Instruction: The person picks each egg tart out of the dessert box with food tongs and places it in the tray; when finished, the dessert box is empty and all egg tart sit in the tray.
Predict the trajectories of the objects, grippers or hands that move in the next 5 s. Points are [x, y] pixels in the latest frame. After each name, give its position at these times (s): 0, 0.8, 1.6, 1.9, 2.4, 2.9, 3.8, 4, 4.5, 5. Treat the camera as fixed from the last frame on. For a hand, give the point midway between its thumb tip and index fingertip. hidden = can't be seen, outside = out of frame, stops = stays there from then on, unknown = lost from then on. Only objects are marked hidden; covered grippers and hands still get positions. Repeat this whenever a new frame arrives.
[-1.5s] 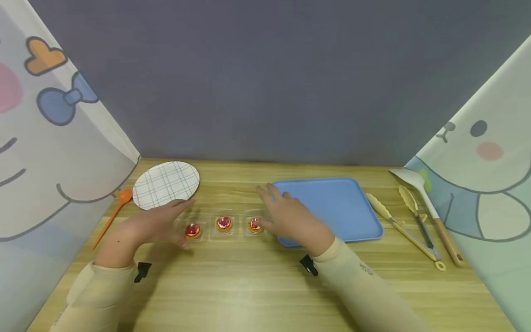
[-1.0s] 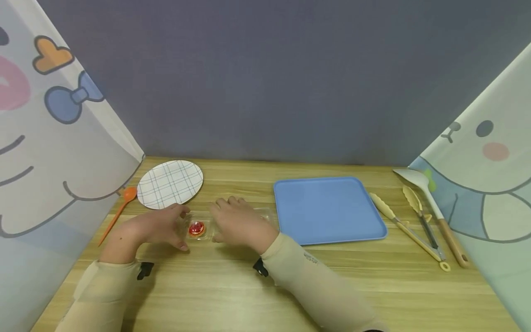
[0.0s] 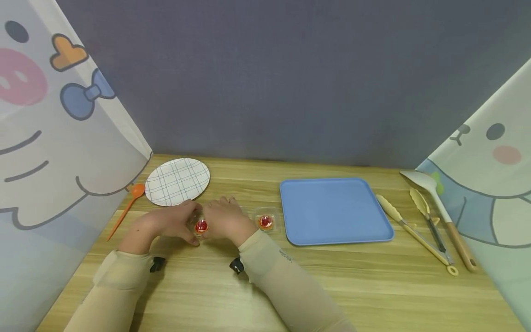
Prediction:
clear plastic dome lid: [202, 225] [202, 224] [202, 224] [202, 224] [201, 225] [202, 225] [200, 225] [200, 223] [199, 221] [177, 245]
right hand: [199, 231] [196, 227] [198, 229] [197, 227] [198, 229] [198, 231] [196, 229] [195, 229] [196, 227] [179, 258]

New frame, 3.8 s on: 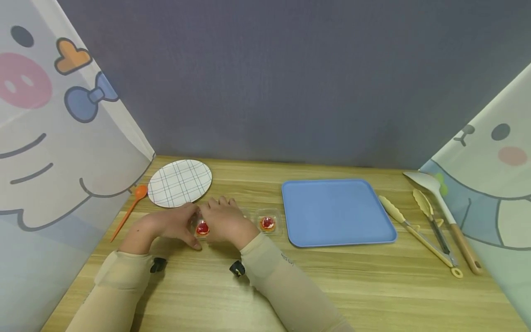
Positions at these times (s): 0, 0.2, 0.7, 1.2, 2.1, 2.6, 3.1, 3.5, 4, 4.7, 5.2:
clear plastic dome lid: [202, 226] [202, 225] [200, 222] [180, 247] [188, 276] [196, 267] stops
left hand: [195, 238] [194, 236] [192, 235] [193, 234] [194, 233] [199, 225] [218, 224] [225, 228] stops
right hand: [198, 231] [197, 230] [198, 229] [181, 259] [181, 265] [197, 254] [226, 214] [233, 226] stops

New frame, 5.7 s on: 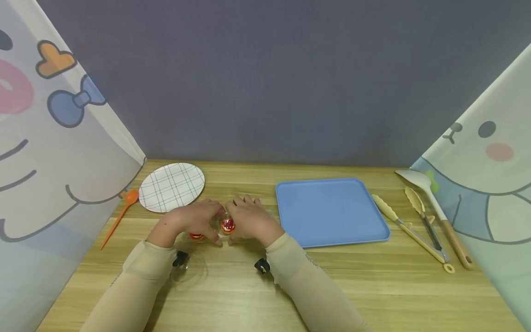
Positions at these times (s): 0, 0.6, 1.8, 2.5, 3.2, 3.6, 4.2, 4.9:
clear plastic dome lid: [227, 223] [227, 222] [209, 256] [220, 273] [226, 277] stops
left hand: [219, 235] [219, 235] [217, 231] [217, 233] [227, 222] [245, 223] [252, 231] [253, 234]
right hand: [224, 231] [224, 231] [203, 260] [210, 251] [249, 233] [260, 224] [259, 229] [258, 228]

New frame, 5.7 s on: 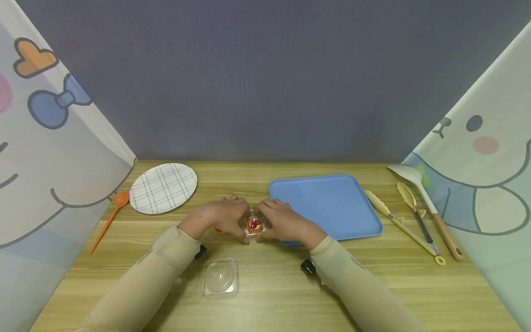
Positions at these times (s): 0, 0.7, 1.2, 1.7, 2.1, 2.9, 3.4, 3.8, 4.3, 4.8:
clear plastic dome lid: [255, 222] [255, 222] [255, 221] [255, 220] [255, 219] [258, 221] [262, 238] [260, 252] [259, 263] [260, 271]
right hand: [252, 227] [252, 227] [252, 226] [252, 225] [252, 225] [257, 227] [261, 245] [257, 256] [256, 264] [254, 263]

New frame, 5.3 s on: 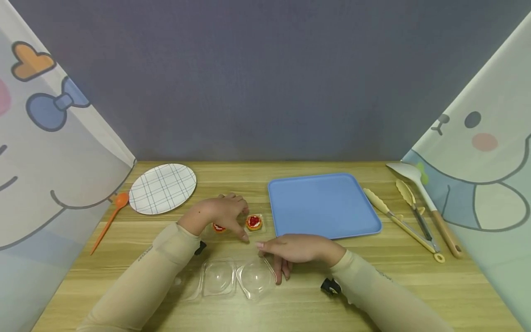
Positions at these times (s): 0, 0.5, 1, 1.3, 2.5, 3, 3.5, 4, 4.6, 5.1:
left hand: [245, 230] [245, 230] [234, 223] [217, 219] [182, 239] stops
right hand: [256, 258] [260, 255] [268, 250] [282, 244] [404, 203] [419, 209] [418, 220] [417, 221] [420, 215] [421, 207]

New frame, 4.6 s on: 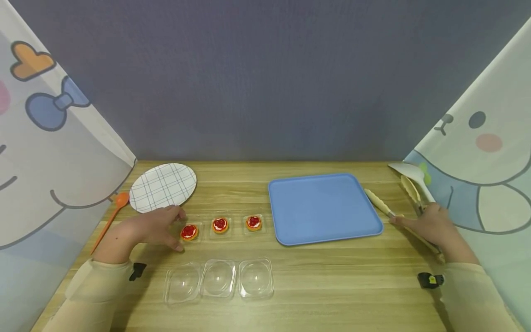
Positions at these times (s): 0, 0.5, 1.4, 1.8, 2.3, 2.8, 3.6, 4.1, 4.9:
yellow food tongs: [414, 220] [416, 216] [403, 197] [387, 191] [365, 190] [337, 188] [282, 192] [252, 207] [227, 217]
right hand: [422, 216] [424, 208] [404, 186] [390, 178] [367, 183] [337, 189] [278, 196] [245, 214] [215, 225]

